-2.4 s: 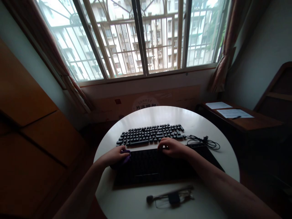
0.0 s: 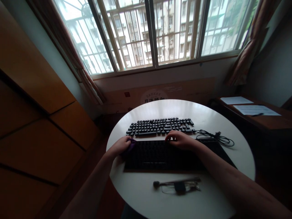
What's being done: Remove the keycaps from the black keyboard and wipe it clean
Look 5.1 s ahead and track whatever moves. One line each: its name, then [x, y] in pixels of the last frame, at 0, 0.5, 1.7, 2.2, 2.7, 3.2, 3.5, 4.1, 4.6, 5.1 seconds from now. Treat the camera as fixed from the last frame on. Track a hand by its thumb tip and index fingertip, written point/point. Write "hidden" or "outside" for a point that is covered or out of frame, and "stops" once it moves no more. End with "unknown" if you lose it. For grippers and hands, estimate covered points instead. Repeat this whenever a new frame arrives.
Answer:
purple cleaning cloth: [129, 148] [123, 161] [125, 171] [131, 154] [132, 154] [130, 155] [130, 154] [132, 150] [126, 148] [133, 147]
left hand: [131, 142]/[133, 143] [131, 155]/[127, 156] [129, 166]/[125, 167] [134, 144]/[131, 145] [136, 142]/[134, 144] [134, 149]/[136, 142] [133, 147]/[136, 143] [139, 142]/[136, 142] [124, 138]/[125, 139] [133, 149]/[134, 149]

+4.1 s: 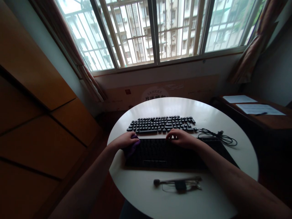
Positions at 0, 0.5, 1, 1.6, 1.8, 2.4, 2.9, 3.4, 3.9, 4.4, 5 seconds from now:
purple cleaning cloth: [132, 148] [126, 145] [133, 144] [133, 151] [133, 151] [134, 153] [122, 152] [128, 152] [120, 155] [153, 143] [152, 148]
left hand: [139, 140]/[136, 140] [124, 135]/[125, 137] [133, 146]/[134, 147] [137, 166]/[135, 158] [136, 166]/[135, 159] [131, 160]/[130, 161] [113, 142]/[112, 144] [130, 156]/[129, 149] [122, 145]/[120, 151] [154, 138]/[149, 145] [144, 140]/[144, 133]
right hand: [170, 141]/[166, 141] [170, 141]/[167, 141] [171, 141]/[167, 141] [171, 141]/[168, 141] [171, 141]/[168, 141] [171, 141]/[168, 141] [171, 141]/[167, 142] [171, 141]/[168, 142] [171, 140]/[167, 140] [162, 160]/[155, 150] [166, 147]/[163, 150]

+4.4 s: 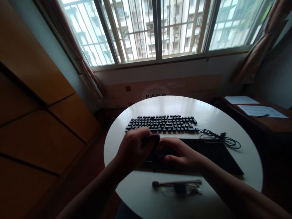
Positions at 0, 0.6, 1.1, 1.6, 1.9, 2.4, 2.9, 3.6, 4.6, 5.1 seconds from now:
purple cleaning cloth: [153, 145] [152, 149] [169, 182] [109, 154] [105, 150] [118, 150] [118, 151] [119, 154] [122, 150] [127, 148]
left hand: [154, 139]/[149, 146] [143, 140]/[144, 133] [160, 214]/[167, 186] [101, 144]/[106, 147] [127, 144]/[127, 146] [137, 151]/[137, 144] [136, 149]/[137, 150] [138, 158]/[138, 161] [140, 146]/[142, 144] [149, 146]/[151, 144]
right hand: [162, 164]/[154, 152] [166, 148]/[163, 151] [177, 157]/[176, 163] [168, 148]/[163, 153] [167, 142]/[164, 146] [164, 146]/[162, 146] [164, 148]/[160, 145] [164, 148]/[159, 145] [165, 148]/[160, 145] [166, 143]/[161, 139]

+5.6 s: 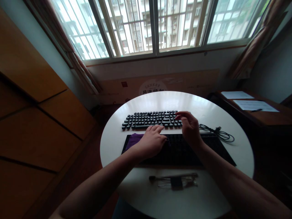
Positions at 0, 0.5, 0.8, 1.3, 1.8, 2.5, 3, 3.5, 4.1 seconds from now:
purple cleaning cloth: [138, 141] [156, 138] [176, 131] [158, 138] [193, 127] [150, 137] [152, 142] [154, 143] [158, 147]
left hand: [167, 140]/[167, 142] [183, 140]/[184, 140] [176, 128]/[179, 129] [164, 130]/[166, 130] [132, 107]/[133, 114] [132, 109]/[131, 118] [130, 108]/[130, 117] stops
right hand: [182, 118]/[176, 115] [207, 108]/[201, 105] [190, 110]/[184, 108] [162, 134]/[163, 129] [191, 112]/[200, 112] [142, 131]/[145, 133] [137, 145]/[136, 140] [140, 127]/[142, 131] [146, 143]/[142, 143]

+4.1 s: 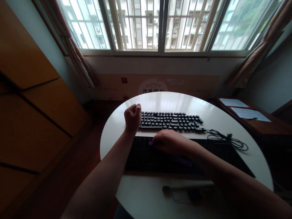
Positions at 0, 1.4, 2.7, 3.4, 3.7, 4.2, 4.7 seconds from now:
purple cleaning cloth: [171, 152] [171, 148] [184, 143] [183, 148] [176, 146] [171, 148] [173, 148]
left hand: [140, 105]/[139, 115] [143, 106]/[139, 117] [143, 106]/[141, 117] [146, 107]/[145, 118] stops
right hand: [156, 146]/[152, 145] [153, 152]/[150, 152] [179, 124]/[179, 122] [161, 151]/[155, 151] [168, 140]/[162, 137] [164, 150]/[161, 148] [165, 149]/[158, 152]

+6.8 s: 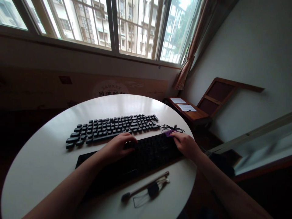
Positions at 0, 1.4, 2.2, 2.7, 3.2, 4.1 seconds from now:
purple cleaning cloth: [172, 136] [172, 144] [169, 140] [167, 139] [172, 142] [175, 149]
right hand: [174, 137]/[169, 134] [172, 153]/[164, 150] [157, 136]/[155, 134] [155, 137]/[153, 136] [161, 153]/[156, 152] [173, 165]/[170, 170]

